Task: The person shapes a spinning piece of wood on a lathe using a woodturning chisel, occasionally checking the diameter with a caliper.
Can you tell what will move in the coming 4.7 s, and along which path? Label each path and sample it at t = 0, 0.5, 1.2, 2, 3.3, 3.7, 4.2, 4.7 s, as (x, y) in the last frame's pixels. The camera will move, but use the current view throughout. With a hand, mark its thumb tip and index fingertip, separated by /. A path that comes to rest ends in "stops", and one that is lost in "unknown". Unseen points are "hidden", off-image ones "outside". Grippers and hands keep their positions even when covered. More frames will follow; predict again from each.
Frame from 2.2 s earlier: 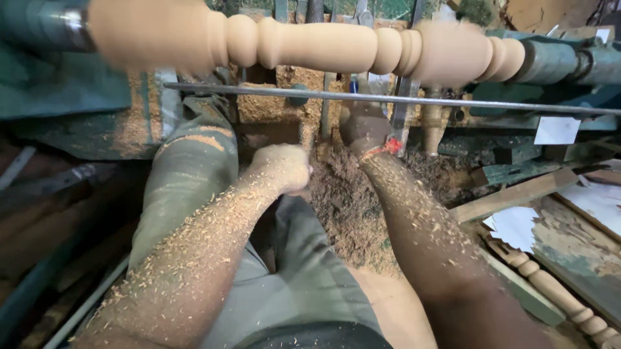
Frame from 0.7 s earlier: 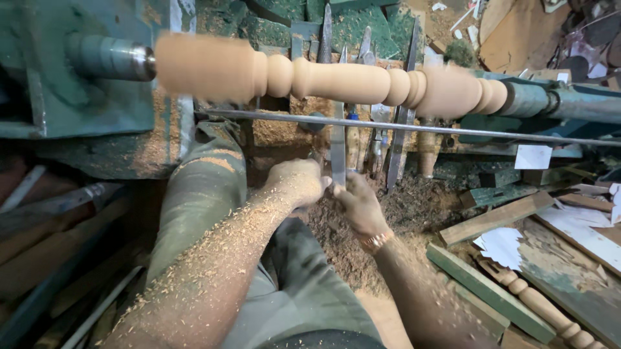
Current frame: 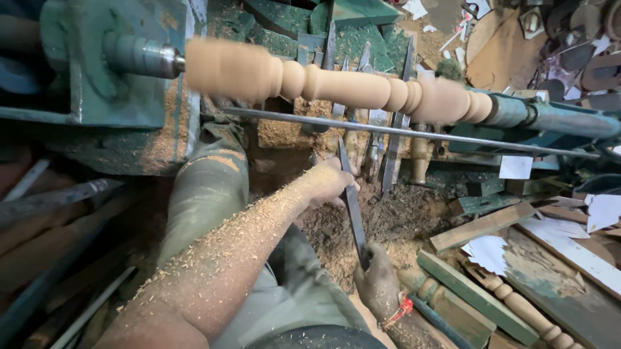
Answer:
dark flat steel chisel: (353, 206) (342, 161) (343, 129) (343, 131) (346, 128) (346, 128) (347, 127) (342, 109)
long greenish flat chisel with narrow tip: hidden hidden hidden hidden hidden (373, 167) (379, 195) (391, 248)
left hand: (353, 180)/(357, 175) (343, 173)/(334, 155) (338, 168)/(326, 155) (339, 170)/(328, 157) (343, 170)/(330, 157) (344, 170)/(330, 157) (350, 178)/(339, 176) (374, 177)/(371, 188)
right hand: (359, 263)/(367, 243) (336, 213)/(335, 203) (349, 193)/(350, 186) (345, 184)/(340, 184) (366, 191)/(366, 191) (365, 200)/(367, 204) (376, 241)/(373, 248) (419, 324)/(413, 318)

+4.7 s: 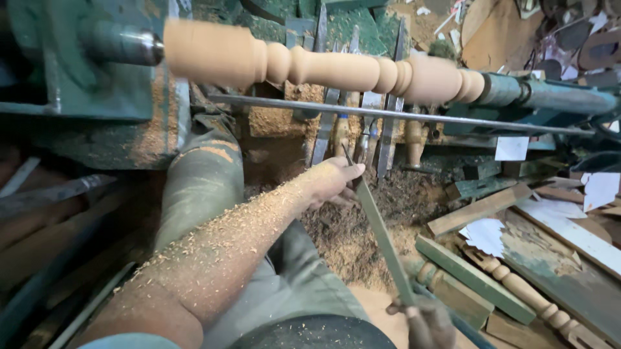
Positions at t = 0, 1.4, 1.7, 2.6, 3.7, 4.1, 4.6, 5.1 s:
long greenish flat chisel with narrow tip: (381, 236) (296, 184) (296, 184) (302, 182) (301, 178) stops
left hand: (361, 166)/(359, 177) (297, 110)/(315, 118) (299, 110)/(317, 118) (298, 110)/(316, 121) (300, 107)/(316, 119) (299, 107)/(313, 120) (300, 107)/(314, 120) (294, 107)/(311, 117)
right hand: (412, 308)/(406, 303) (293, 218)/(291, 228) (292, 217)/(290, 227) (299, 223)/(297, 224) (299, 214)/(296, 208) stops

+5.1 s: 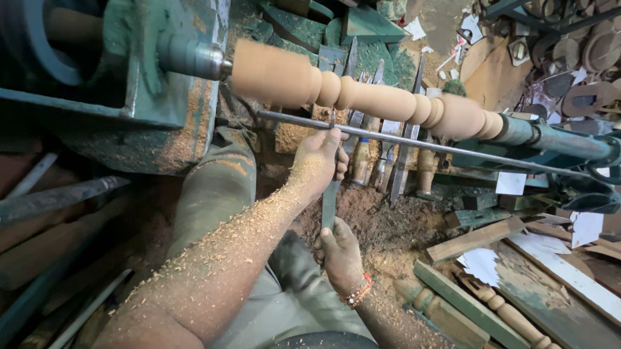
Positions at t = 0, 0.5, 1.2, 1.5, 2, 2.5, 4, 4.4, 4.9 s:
long greenish flat chisel with narrow tip: (329, 194) (329, 194) (315, 195) (314, 193) (313, 192) (311, 193) stops
left hand: (336, 129)/(348, 139) (338, 127)/(347, 142) (321, 134)/(332, 141) (320, 126)/(330, 135) (320, 122)/(331, 135) (319, 127)/(329, 135) stops
right hand: (322, 228)/(318, 225) (321, 228)/(318, 222) (310, 233)/(305, 226) (308, 228)/(303, 220) (306, 226)/(301, 222) (303, 229)/(297, 224) (299, 221)/(295, 216) stops

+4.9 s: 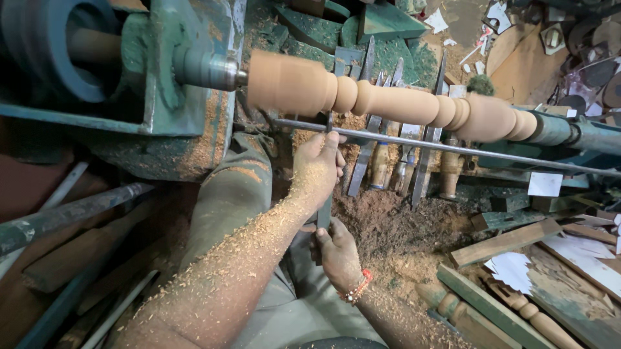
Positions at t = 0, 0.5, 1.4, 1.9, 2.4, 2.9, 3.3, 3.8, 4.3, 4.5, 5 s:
long greenish flat chisel with narrow tip: (326, 198) (325, 198) (327, 198) (328, 199) (332, 198) (384, 223) (428, 258) (443, 277) (404, 236) (403, 223) (404, 211)
left hand: (334, 134)/(344, 145) (333, 133)/(344, 144) (335, 133)/(346, 143) (335, 132)/(346, 144) (334, 129)/(347, 143) (366, 181)/(363, 195) (322, 217)/(311, 198) (315, 230)/(299, 207) (412, 181)/(416, 177) (418, 164)/(424, 161) (425, 152)/(431, 153)
right hand: (318, 229)/(313, 223) (317, 230)/(311, 229) (320, 231)/(315, 227) (321, 232)/(315, 227) (327, 232)/(321, 230) (406, 274)/(408, 253) (450, 311)/(460, 291) (449, 326)/(456, 309) (405, 277)/(392, 279) (398, 261)/(390, 276) (394, 246)/(387, 260)

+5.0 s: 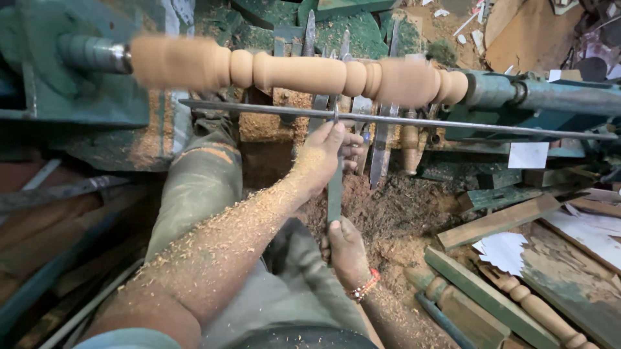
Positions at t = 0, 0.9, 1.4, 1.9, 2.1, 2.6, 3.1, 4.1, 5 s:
long greenish flat chisel with narrow tip: (335, 186) (330, 187) (328, 186) (338, 182) (345, 182) (350, 181) (351, 180) (350, 180) (367, 175)
left hand: (340, 125)/(354, 125) (344, 121)/(356, 131) (346, 120)/(357, 131) (345, 119)/(360, 126) (348, 124)/(360, 128) (352, 122)/(363, 130) (352, 120)/(363, 132) (350, 120)/(360, 132) (358, 122)/(367, 139)
right hand: (333, 222)/(328, 236) (322, 219)/(311, 225) (320, 215)/(310, 226) (334, 214)/(326, 224) (341, 215)/(338, 228) (348, 213)/(339, 225) (350, 212)/(341, 224) (350, 213)/(343, 225) (375, 207)/(370, 223)

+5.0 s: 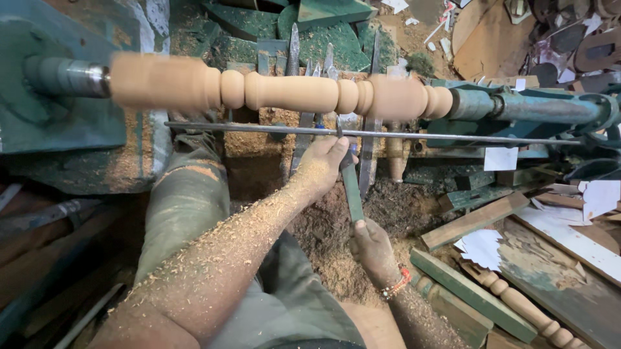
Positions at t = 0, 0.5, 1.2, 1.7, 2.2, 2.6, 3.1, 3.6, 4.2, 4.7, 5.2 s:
left hand: (344, 138)/(352, 154) (344, 139)/(353, 148) (345, 135)/(357, 146) (346, 139)/(356, 146) (346, 138)/(357, 145) (346, 138)/(357, 143) (356, 145)/(365, 146) (355, 144)/(362, 151) (355, 144)/(358, 158) (357, 144)/(362, 149) (359, 146)/(363, 153)
right hand: (358, 221)/(354, 236) (363, 219)/(359, 235) (362, 218)/(361, 235) (360, 221)/(357, 239) (361, 219)/(358, 237) (357, 222)/(356, 239) (338, 230)/(331, 246) (336, 228)/(326, 240) (342, 228)/(335, 241) (350, 228)/(347, 243) (361, 225)/(358, 242)

